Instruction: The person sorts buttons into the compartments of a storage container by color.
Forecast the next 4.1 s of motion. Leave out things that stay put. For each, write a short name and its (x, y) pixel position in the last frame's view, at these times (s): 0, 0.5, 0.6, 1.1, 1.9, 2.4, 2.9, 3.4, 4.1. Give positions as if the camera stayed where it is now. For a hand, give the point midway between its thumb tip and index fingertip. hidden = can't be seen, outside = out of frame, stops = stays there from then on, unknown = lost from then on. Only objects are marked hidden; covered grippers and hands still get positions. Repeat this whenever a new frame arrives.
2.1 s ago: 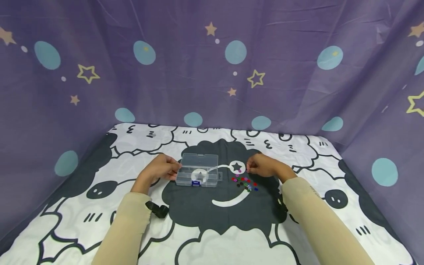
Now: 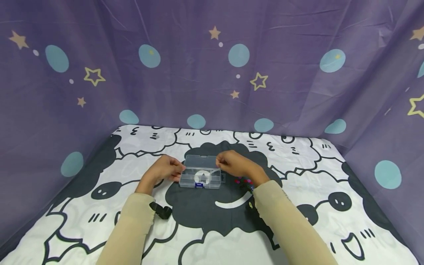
purple button: (217, 165) (209, 167) (208, 170) (206, 174) stops
right hand: (213, 167) (204, 168) (204, 168) (202, 168) (223, 166) (235, 168) (239, 172) stops

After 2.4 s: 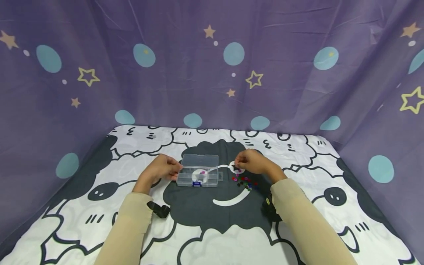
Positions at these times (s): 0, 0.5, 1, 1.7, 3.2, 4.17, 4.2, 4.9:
purple button: (237, 176) (237, 176) (240, 173) (239, 170) (217, 166) (206, 169) (206, 169) (205, 172)
right hand: (231, 166) (236, 171) (236, 171) (236, 169) (212, 167) (201, 169) (201, 168) (212, 168)

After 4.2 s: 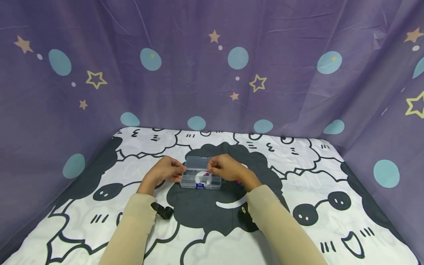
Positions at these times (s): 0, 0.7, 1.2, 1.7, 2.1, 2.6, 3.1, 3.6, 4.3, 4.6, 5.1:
magenta button: (249, 181) (249, 181) (249, 181) (249, 181) (249, 181) (249, 181) (249, 181) (249, 179) (243, 175) (237, 172) (224, 170)
right hand: (204, 170) (215, 170) (228, 170) (237, 172) (242, 175) (246, 179) (246, 181) (245, 179) (240, 174) (234, 172) (220, 170)

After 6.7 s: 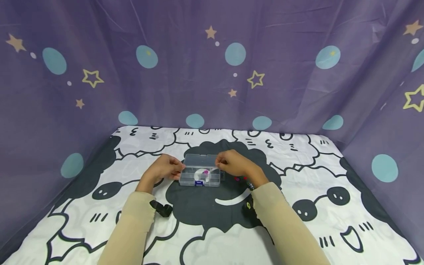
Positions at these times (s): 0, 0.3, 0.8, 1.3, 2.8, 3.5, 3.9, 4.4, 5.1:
magenta button: (238, 178) (238, 178) (238, 178) (238, 178) (238, 178) (238, 178) (238, 178) (237, 175) (227, 169)
right hand: (211, 166) (220, 166) (228, 168) (235, 173) (235, 176) (234, 180) (235, 178) (234, 175) (223, 169)

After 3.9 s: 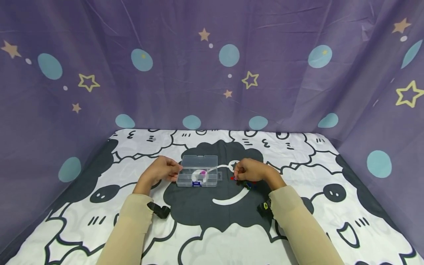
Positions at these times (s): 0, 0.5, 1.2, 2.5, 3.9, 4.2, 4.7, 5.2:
magenta button: (235, 177) (234, 175) (224, 169) (200, 171) stops
right hand: (232, 178) (231, 175) (219, 170) (195, 168) (229, 171) (231, 173) (230, 177) (232, 178)

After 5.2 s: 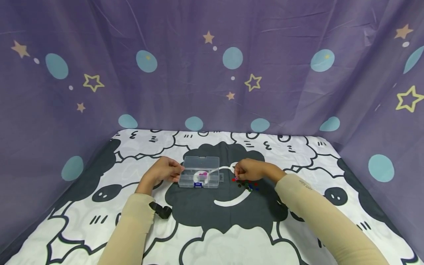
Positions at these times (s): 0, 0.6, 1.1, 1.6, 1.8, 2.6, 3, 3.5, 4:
magenta button: (237, 179) (236, 178) (236, 177) (233, 174) (230, 173) (215, 169) (206, 169) (198, 174) (198, 174)
right hand: (233, 179) (232, 179) (233, 178) (228, 173) (226, 172) (210, 168) (202, 168) (199, 168) (211, 164)

